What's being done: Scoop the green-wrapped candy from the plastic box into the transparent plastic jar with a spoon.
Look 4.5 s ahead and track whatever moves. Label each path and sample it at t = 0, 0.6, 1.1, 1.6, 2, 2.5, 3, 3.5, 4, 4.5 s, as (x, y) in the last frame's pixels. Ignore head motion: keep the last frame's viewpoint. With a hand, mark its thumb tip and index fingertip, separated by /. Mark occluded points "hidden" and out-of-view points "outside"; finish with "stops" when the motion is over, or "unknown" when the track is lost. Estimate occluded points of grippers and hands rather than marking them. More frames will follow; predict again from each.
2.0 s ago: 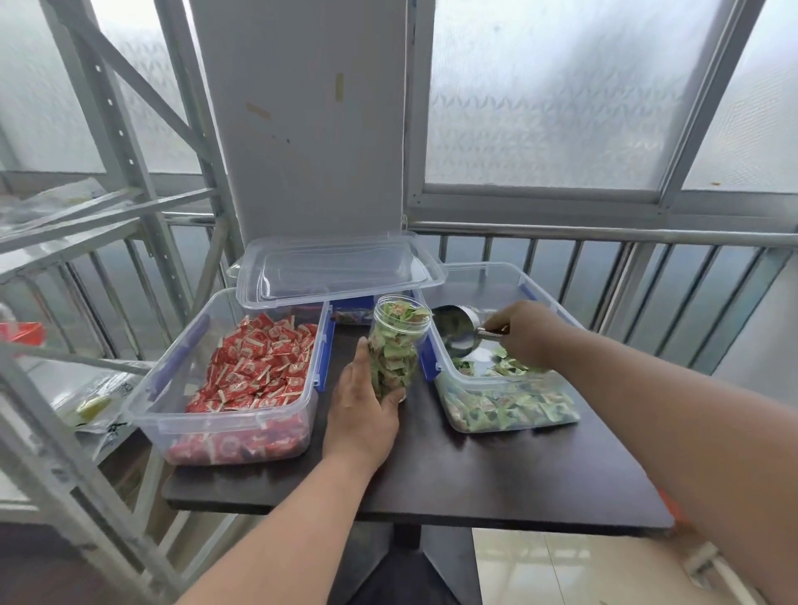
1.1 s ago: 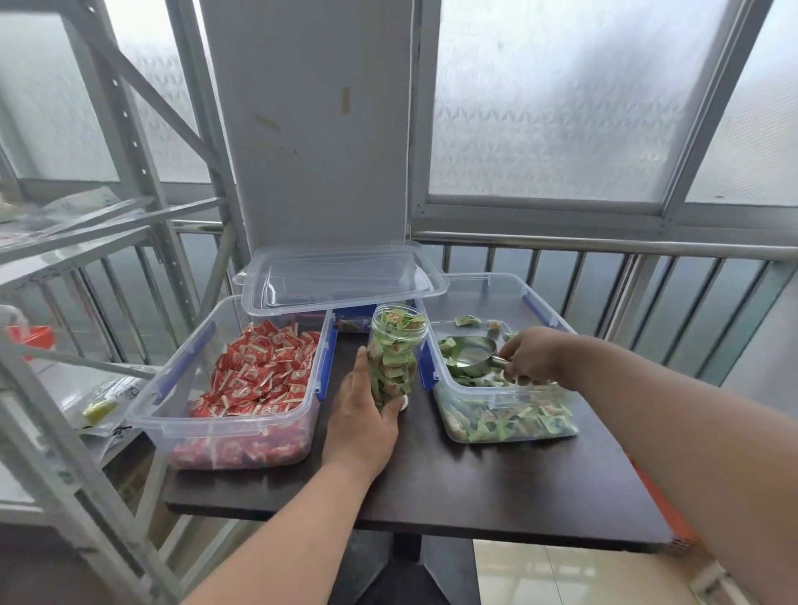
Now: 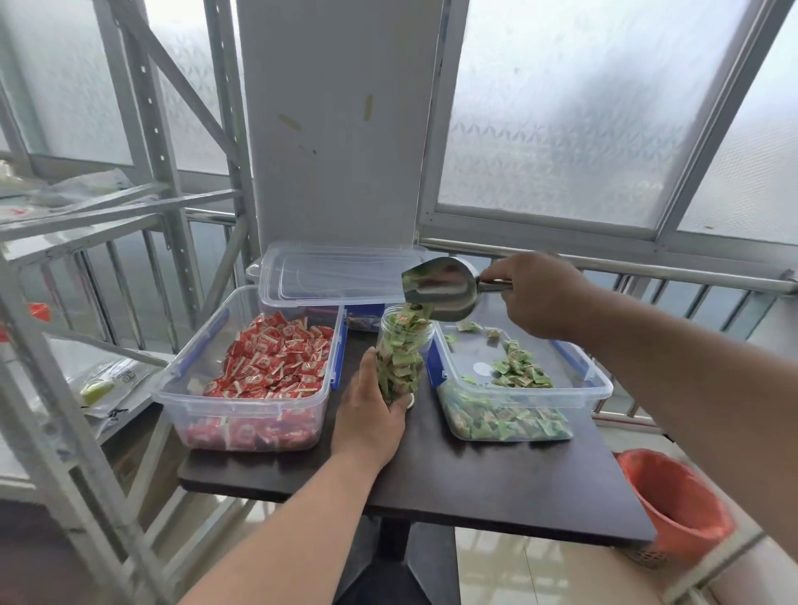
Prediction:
metal scoop: (445, 288) (481, 298) (489, 337) (501, 338) (516, 334) (459, 323) (500, 354) (453, 323) (458, 328) (466, 325)
left hand: (408, 395)/(372, 346) (408, 384)/(370, 325) (398, 357)/(401, 353) (415, 365)/(408, 357) (415, 380)/(366, 330) (422, 388)/(373, 327) (422, 391)/(373, 330) (425, 390)/(376, 329) stops
right hand: (516, 293)/(480, 285) (528, 327)/(509, 316) (522, 358)/(513, 353) (531, 358)/(521, 363) (534, 352)/(531, 349) (506, 342)/(476, 329) (537, 327)/(535, 333) (478, 335)/(473, 340) (477, 353)/(478, 349) (495, 349)/(491, 345)

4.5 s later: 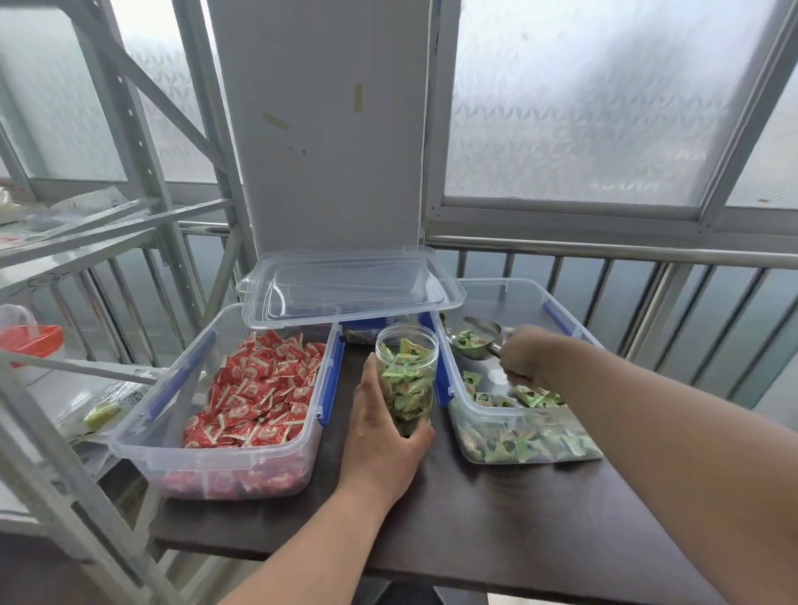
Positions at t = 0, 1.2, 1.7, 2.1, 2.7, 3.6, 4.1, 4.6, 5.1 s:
metal scoop: (478, 338) (440, 313) (515, 313) (558, 336) (507, 360) (472, 338) (501, 349) (511, 314) (470, 319)
transparent plastic jar: (407, 378) (404, 385) (405, 384) (410, 378) (410, 380) (410, 377) (412, 377) (413, 381) (418, 393)
left hand: (431, 421)/(374, 351) (427, 424)/(370, 354) (426, 424)/(370, 353) (426, 416)/(373, 349) (427, 415)/(375, 351) (429, 413)/(377, 349) (431, 413)/(379, 347) (433, 418)/(379, 354) (423, 406)/(435, 336)
right hand: (513, 366)/(509, 360) (521, 279)/(516, 295) (592, 323)/(580, 321) (603, 345)/(591, 343) (550, 365)/(548, 369) (497, 372)/(497, 366) (540, 346)/(552, 361) (561, 310)/(588, 342) (506, 288)/(546, 308)

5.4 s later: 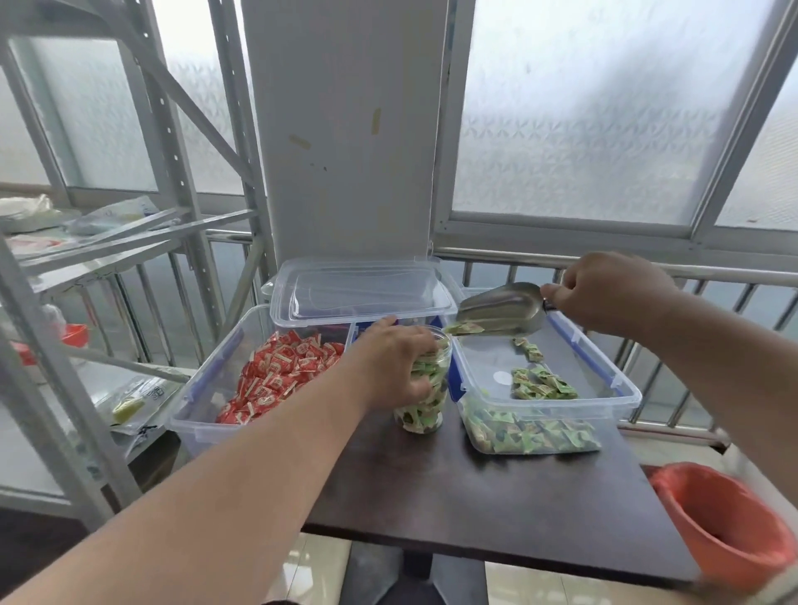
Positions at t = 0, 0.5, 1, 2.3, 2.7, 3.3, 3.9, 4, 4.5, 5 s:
metal scoop: (504, 309) (500, 322) (485, 319) hidden (478, 336) (503, 344) (480, 318) (473, 321) (485, 320) (504, 318)
left hand: (430, 376)/(438, 341) (432, 377)/(435, 357) (435, 368)/(439, 327) (438, 418)/(402, 363) (440, 414)/(406, 363) (437, 414)/(404, 365) (444, 394)/(384, 329) (441, 385)/(404, 304) (438, 386)/(451, 334) (440, 390)/(456, 343)
right hand: (544, 284)/(579, 308) (541, 302)/(576, 334) (524, 292)/(559, 318) unknown

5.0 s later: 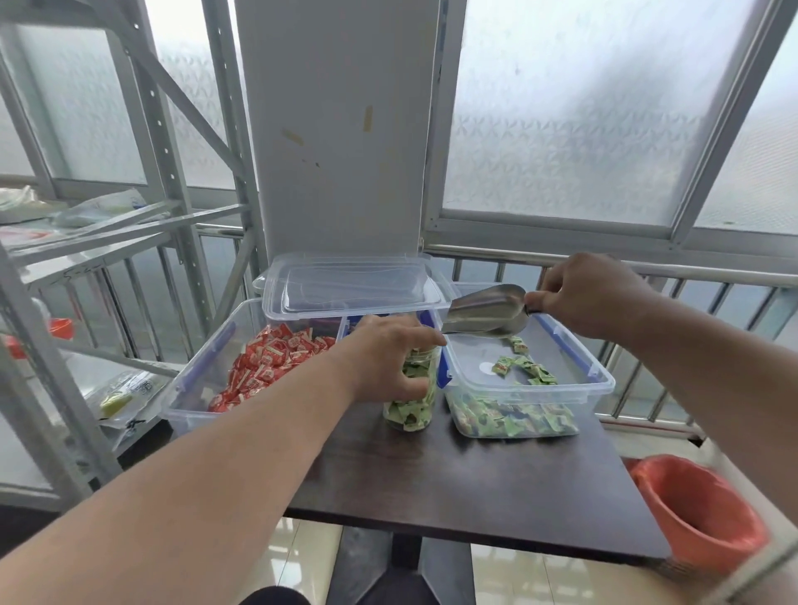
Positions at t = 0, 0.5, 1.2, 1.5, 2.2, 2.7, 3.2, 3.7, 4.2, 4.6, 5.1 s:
metal scoop: (490, 311) (512, 314) (523, 328) (473, 323) (483, 341) (461, 322) (462, 320) (464, 322) (511, 337) (493, 317) (484, 328)
left hand: (429, 379)/(445, 335) (419, 380)/(420, 361) (428, 403)/(393, 380) stops
right hand: (522, 295)/(552, 312) (562, 320)/(566, 326) (547, 333)/(541, 340) (515, 341)/(507, 346) (520, 305)/(522, 312) (489, 322)/(486, 318) (486, 330)/(486, 328) (496, 340)/(491, 346) (536, 328)/(532, 336) (513, 339)/(513, 341) (529, 315)/(519, 321)

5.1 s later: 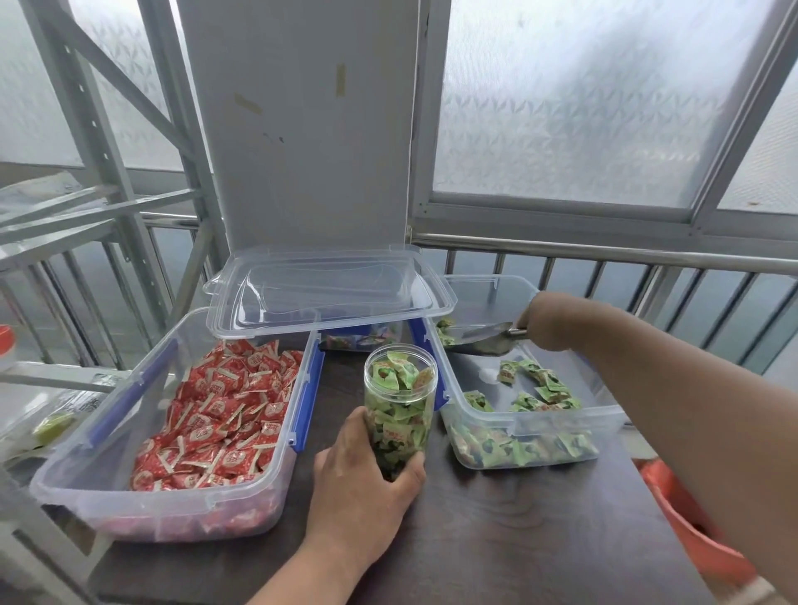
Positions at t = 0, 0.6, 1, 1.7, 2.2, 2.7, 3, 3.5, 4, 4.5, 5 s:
metal scoop: (486, 341) (454, 330) (460, 326) (521, 337) (475, 317) (484, 318) (508, 313) (499, 358) (484, 365) stops
transparent plastic jar: (399, 409) (398, 409) (398, 408) (397, 412) (400, 424) (400, 424) (400, 424) (401, 419) (370, 427) (337, 407) (336, 407)
green-wrapped candy: hidden hidden hidden hidden hidden hidden hidden hidden hidden (399, 405) (386, 357)
left hand: (419, 448)/(377, 407) (421, 451)/(375, 409) (423, 451)/(375, 406) (421, 459)/(366, 395) (415, 351)/(435, 296) (379, 382)/(422, 357) (400, 387)/(437, 317) (419, 397)/(398, 384) (391, 422)/(389, 370) (363, 414)/(332, 341) (358, 419)/(332, 351)
right hand: (541, 322)/(527, 328) (483, 352)/(484, 358) (496, 343)/(494, 346) (605, 382)/(599, 388) (569, 358)/(561, 361) (589, 335)/(576, 332) (605, 345)/(592, 343) (562, 373)/(550, 373) (456, 331)/(446, 329) (390, 396)/(380, 383) (384, 339)/(384, 337)

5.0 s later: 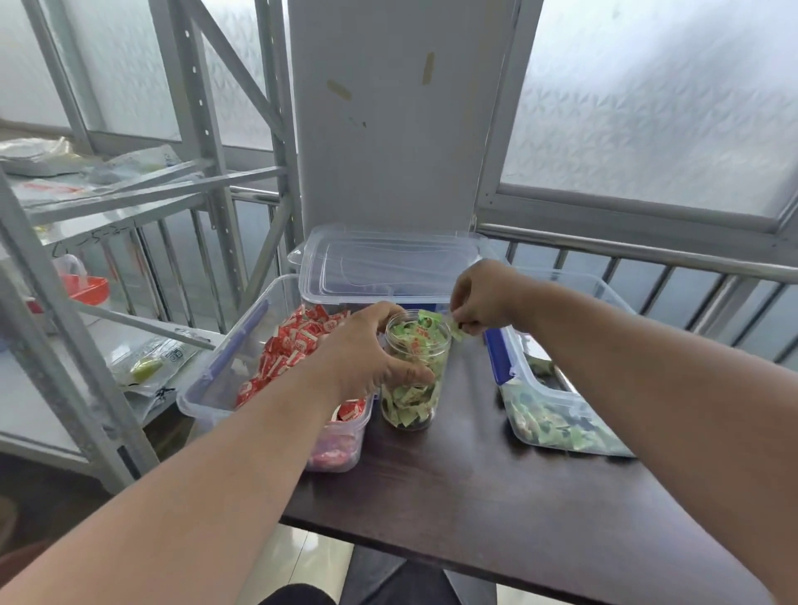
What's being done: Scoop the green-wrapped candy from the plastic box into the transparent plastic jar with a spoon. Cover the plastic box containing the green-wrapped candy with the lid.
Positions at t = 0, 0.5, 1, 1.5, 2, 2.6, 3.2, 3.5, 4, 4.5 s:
transparent plastic jar: (413, 372) (429, 370) (426, 360) stops
clear plastic box lid: (399, 267) (399, 267) (399, 267) (407, 264) (443, 175) (740, 40) (629, 274) (600, 319) (617, 352) (624, 355)
plastic box of green candy: (570, 368) (570, 368) (570, 368) (570, 368) (570, 368) (570, 368) (570, 368) (570, 368) (570, 368) (600, 409)
green-wrapped candy: (459, 333) (435, 326) hidden hidden hidden hidden hidden hidden hidden hidden
left hand: (443, 381)/(414, 321) (462, 372)/(417, 325) (467, 351)/(415, 299) (407, 304)/(399, 276) (393, 204)/(391, 213) (604, 66)/(554, 76) (579, 347)/(524, 287) (559, 340)/(523, 309) (548, 371)/(531, 353) (546, 362)/(536, 380)
right hand: (459, 316)/(459, 315) (429, 318)/(438, 319) (445, 289)/(440, 288) (469, 300)/(464, 292) (528, 209)/(545, 162) outside (719, 339)/(719, 352) (695, 363)/(687, 385) (714, 401)/(715, 425) (720, 403)/(727, 406)

